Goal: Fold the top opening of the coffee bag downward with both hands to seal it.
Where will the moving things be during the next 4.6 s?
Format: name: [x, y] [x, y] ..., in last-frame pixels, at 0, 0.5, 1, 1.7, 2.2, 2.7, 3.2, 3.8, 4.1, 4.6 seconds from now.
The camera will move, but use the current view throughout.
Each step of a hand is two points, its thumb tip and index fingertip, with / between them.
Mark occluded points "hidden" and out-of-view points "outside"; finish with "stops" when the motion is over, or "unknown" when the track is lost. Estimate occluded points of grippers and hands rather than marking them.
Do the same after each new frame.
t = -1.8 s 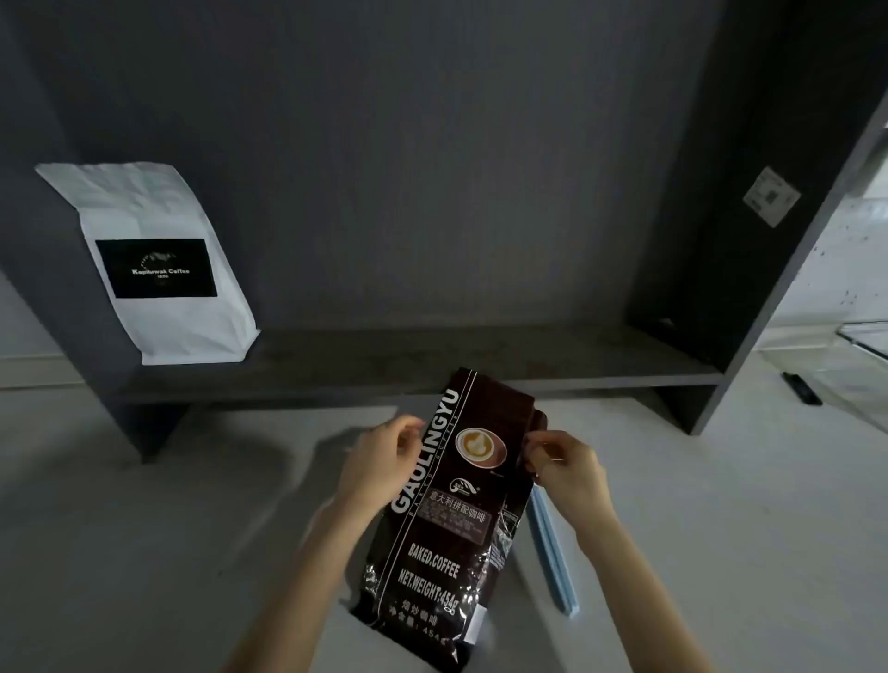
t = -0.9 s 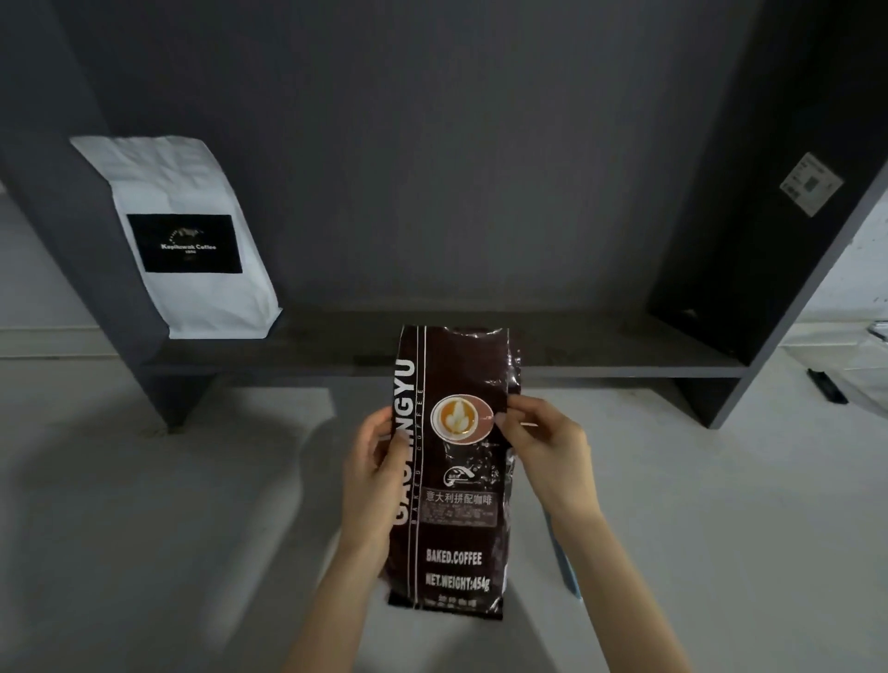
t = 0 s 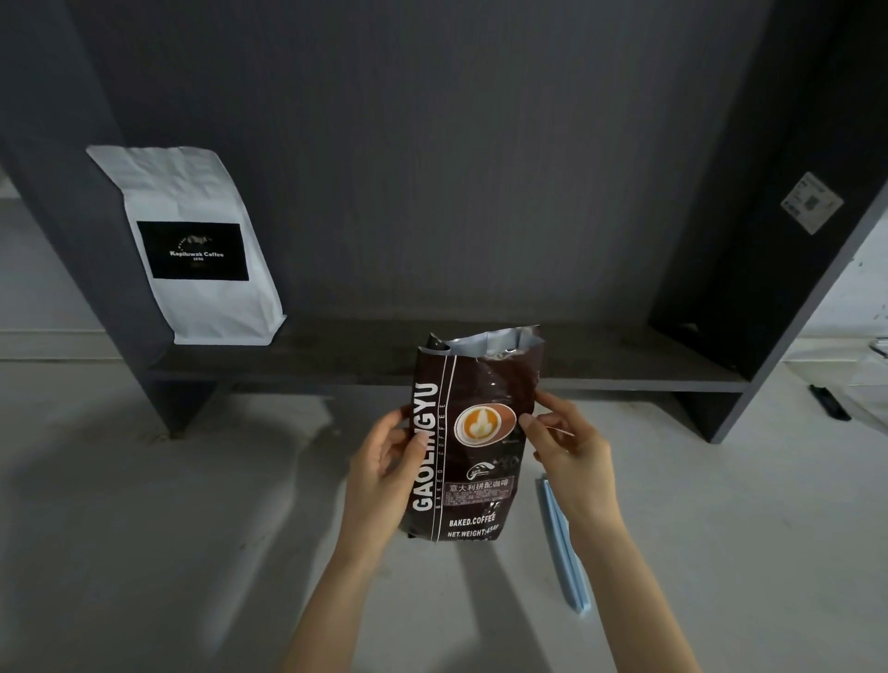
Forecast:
dark brown coffee bag: [472, 441] [474, 463] [470, 461] [471, 474] [472, 478] stops
light blue sealing clip: [565, 547] [565, 547] [565, 547] [565, 547] [565, 547] [565, 547] [565, 547] [565, 547] [565, 547] [564, 522]
left hand: [426, 430]/[422, 404] [429, 432]/[426, 420] [420, 430]/[424, 415] [423, 438]/[428, 422] [436, 434]/[433, 429] [441, 449]/[437, 435] [439, 452]/[441, 449] [432, 451]/[432, 432] [433, 453]/[437, 438] [432, 455]/[440, 443]
right hand: [523, 413]/[525, 391] [530, 423]/[530, 416] [524, 421]/[529, 397] [534, 414]/[521, 428] [521, 425]/[521, 417] [517, 455]/[517, 423] [508, 442]/[508, 443] [514, 443]/[506, 450] [557, 488]/[561, 475] [558, 532]/[568, 508]

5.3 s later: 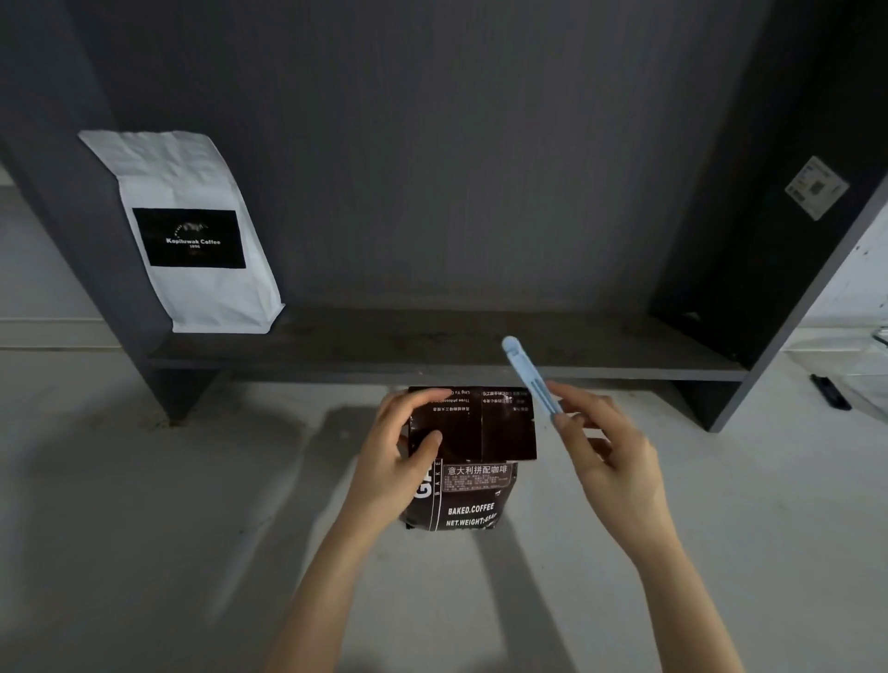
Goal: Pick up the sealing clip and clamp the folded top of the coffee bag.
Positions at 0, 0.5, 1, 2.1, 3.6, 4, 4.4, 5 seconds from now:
light blue sealing clip: hidden hidden [465, 452] [459, 454] hidden [503, 424] [420, 403] [377, 424]
left hand: [442, 433]/[453, 392] [443, 409]/[453, 392] [437, 406]/[459, 408] [416, 393]/[444, 400] [424, 408]/[435, 380] [426, 431]/[435, 398] [422, 435]/[415, 388] [421, 433]/[380, 372]
right hand: [550, 417]/[536, 385] [519, 444]/[497, 420] [494, 461]/[483, 424] [484, 469]/[469, 439] [605, 429]/[591, 426] [573, 433]/[570, 425] [526, 419]/[526, 405] [509, 413]/[507, 396]

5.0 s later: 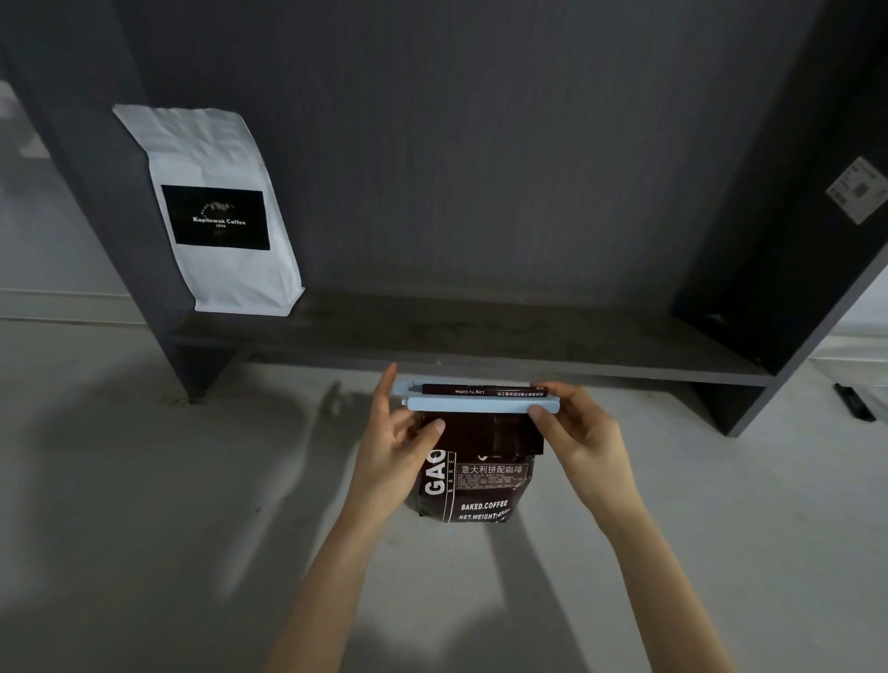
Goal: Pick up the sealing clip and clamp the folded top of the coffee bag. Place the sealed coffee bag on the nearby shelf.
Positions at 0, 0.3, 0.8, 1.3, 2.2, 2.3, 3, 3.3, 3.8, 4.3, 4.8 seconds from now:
dark brown coffee bag: [476, 454] [478, 455] [478, 456] [475, 456] [479, 458] [480, 459] [481, 457] [480, 451] [473, 442] [474, 441] [435, 400]
light blue sealing clip: [479, 402] [480, 404] [478, 406] [475, 406] [479, 409] [480, 409] [479, 409] [478, 398] [469, 380] [470, 378] [424, 322]
left hand: [442, 422]/[403, 359] [441, 425]/[409, 368] [426, 404]/[431, 390] [423, 400]/[428, 389] [426, 400]/[424, 406] [425, 400]/[423, 409] [430, 409]/[431, 394] [461, 449]/[456, 420] [453, 469]/[452, 444] [448, 461]/[449, 456] [410, 416]/[412, 403]
right hand: [532, 406]/[532, 389] [532, 409]/[535, 393] [531, 410]/[535, 392] [528, 408]/[531, 391] [535, 412]/[535, 395] [536, 411]/[538, 396] [534, 414]/[539, 385] [530, 427]/[533, 394] [513, 460]/[513, 434] [518, 461]/[513, 438] [483, 403]/[477, 387]

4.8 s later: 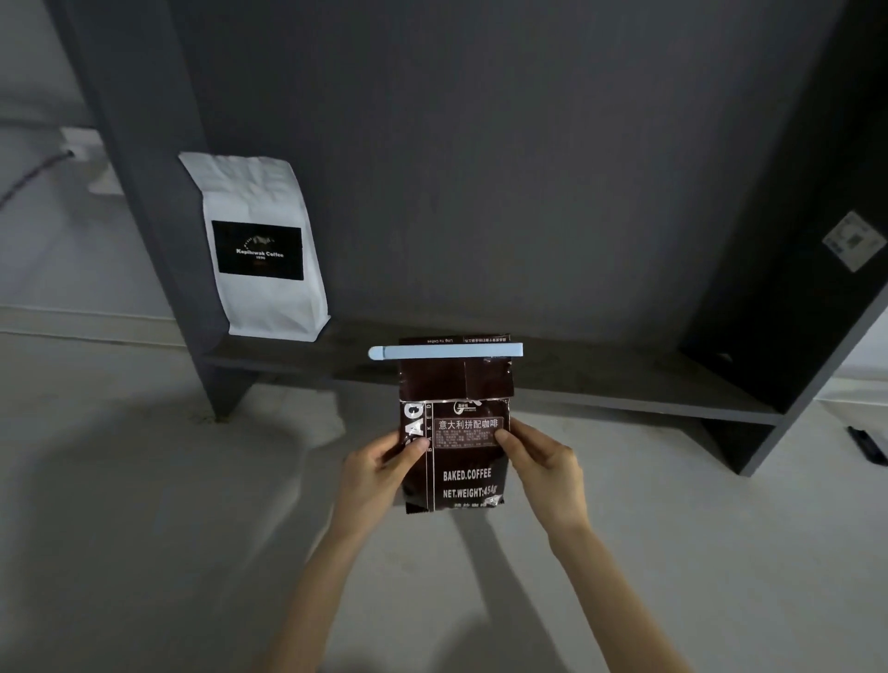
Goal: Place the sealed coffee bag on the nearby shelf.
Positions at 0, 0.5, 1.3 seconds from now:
dark brown coffee bag: [454, 425] [394, 310] [367, 286]
light blue sealing clip: [445, 351] [385, 233] [362, 224]
left hand: [430, 439]/[431, 426] [363, 323]/[365, 310] [336, 285]/[341, 292]
right hand: [499, 429]/[494, 413] [437, 313]/[437, 305] [397, 286]/[400, 279]

